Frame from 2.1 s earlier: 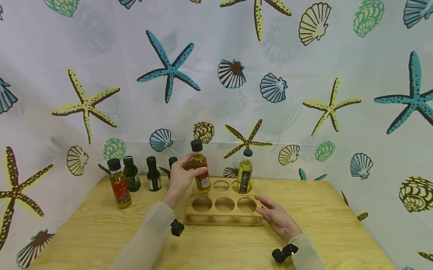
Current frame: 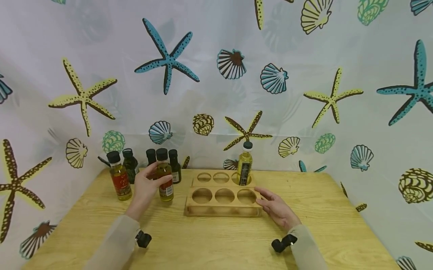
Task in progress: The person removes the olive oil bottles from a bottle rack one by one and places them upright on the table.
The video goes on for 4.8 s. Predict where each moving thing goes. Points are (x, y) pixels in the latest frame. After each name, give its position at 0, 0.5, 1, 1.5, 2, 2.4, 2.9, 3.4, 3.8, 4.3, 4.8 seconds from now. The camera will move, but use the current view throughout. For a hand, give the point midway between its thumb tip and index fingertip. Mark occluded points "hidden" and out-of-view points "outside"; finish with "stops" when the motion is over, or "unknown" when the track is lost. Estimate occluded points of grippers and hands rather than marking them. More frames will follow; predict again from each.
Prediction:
oil bottle with red label: (164, 177) (158, 179) (150, 178) (146, 178) stops
left hand: (162, 163) (154, 166) (147, 165) (143, 165) (141, 165) (141, 166) (140, 166) (141, 166) (138, 164) (141, 167) (157, 166)

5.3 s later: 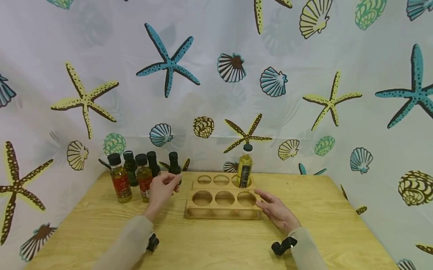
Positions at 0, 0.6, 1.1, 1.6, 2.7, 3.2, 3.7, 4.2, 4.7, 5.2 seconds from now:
left hand: (173, 173) (184, 172) (193, 171) (199, 166) (216, 161) (224, 159) (228, 158) stops

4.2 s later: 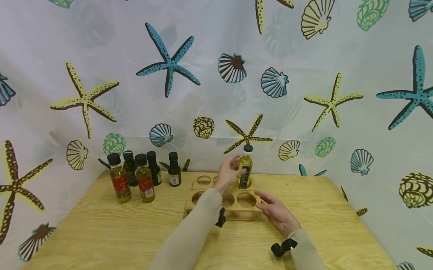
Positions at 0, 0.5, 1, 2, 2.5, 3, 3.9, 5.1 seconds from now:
yellow oil bottle with black label: (245, 168) (245, 168) (245, 169) (239, 163) (232, 160) (220, 162) (200, 164) (176, 170)
left hand: (230, 158) (231, 159) (231, 160) (225, 153) (219, 150) (208, 151) (190, 153) (166, 157)

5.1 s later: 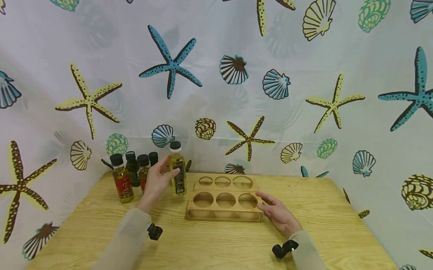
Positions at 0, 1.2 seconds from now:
yellow oil bottle with black label: (177, 170) (172, 178)
left hand: (168, 158) (161, 167)

